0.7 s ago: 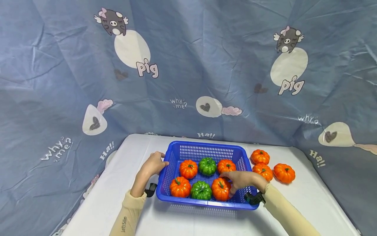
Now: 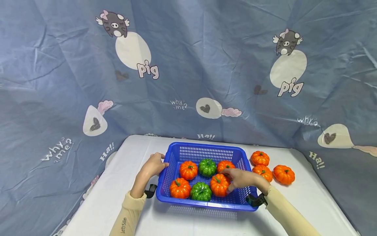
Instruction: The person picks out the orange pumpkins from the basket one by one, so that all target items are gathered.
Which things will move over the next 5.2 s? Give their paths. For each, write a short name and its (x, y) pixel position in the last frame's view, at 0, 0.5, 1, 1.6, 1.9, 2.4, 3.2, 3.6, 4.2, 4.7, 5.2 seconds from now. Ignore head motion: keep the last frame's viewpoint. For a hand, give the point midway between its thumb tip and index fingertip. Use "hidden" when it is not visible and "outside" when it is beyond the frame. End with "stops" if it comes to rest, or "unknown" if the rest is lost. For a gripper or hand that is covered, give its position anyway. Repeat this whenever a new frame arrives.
orange pumpkin: (220, 186) (224, 182) (230, 178) (250, 172) (263, 170) (277, 171) (284, 179) (284, 178) (279, 178) stops
right hand: (219, 184) (223, 179) (230, 176) (249, 171) (262, 170) (276, 171) (283, 182) (284, 181) (279, 179) (280, 179) (279, 171)

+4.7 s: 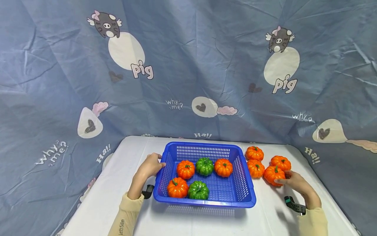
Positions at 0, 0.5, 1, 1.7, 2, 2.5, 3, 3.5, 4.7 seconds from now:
right hand: (276, 175) (275, 168) (259, 162) (241, 164) (232, 167) (226, 169) (221, 166) stops

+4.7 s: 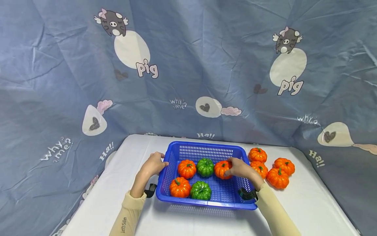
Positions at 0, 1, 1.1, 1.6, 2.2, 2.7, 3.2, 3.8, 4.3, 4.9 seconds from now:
orange pumpkin: (223, 170) (233, 165) (233, 164) (245, 159) (272, 155) (295, 161) (304, 173) (299, 178) stops
right hand: (222, 168) (232, 163) (232, 162) (244, 157) (271, 154) (294, 160) (304, 173) (298, 178) (300, 176) (297, 163)

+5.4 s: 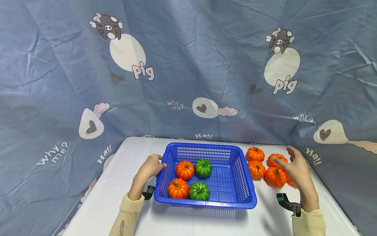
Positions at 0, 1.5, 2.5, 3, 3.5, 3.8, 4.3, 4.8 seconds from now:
orange pumpkin: (185, 170) (185, 170) (184, 170) (182, 171) (182, 170) (183, 165) (192, 167) (205, 174)
right hand: (276, 153) (197, 164) (182, 166) (180, 170) (180, 170) (181, 164) (191, 165) (204, 172)

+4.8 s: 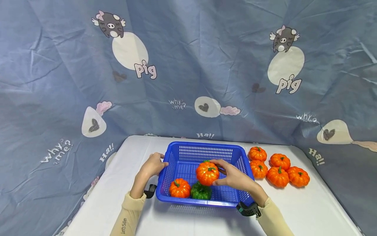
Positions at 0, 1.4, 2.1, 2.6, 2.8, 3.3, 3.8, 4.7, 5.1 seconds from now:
orange pumpkin: (207, 174) (272, 183) (268, 188) stops
right hand: (206, 172) (272, 184) (267, 189) (268, 184) (266, 177) (246, 164) (212, 163) (182, 178) (178, 183)

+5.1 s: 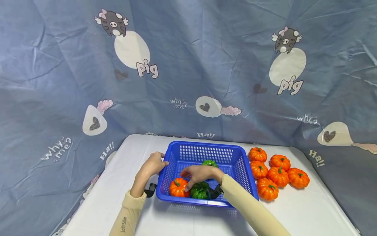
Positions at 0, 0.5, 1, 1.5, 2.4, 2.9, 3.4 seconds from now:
orange pumpkin: (179, 188) (179, 188) (179, 185) (188, 177) (239, 170) (277, 179) (294, 191)
right hand: (178, 183) (176, 186) (177, 183) (186, 175) (239, 168) (277, 178) (296, 191)

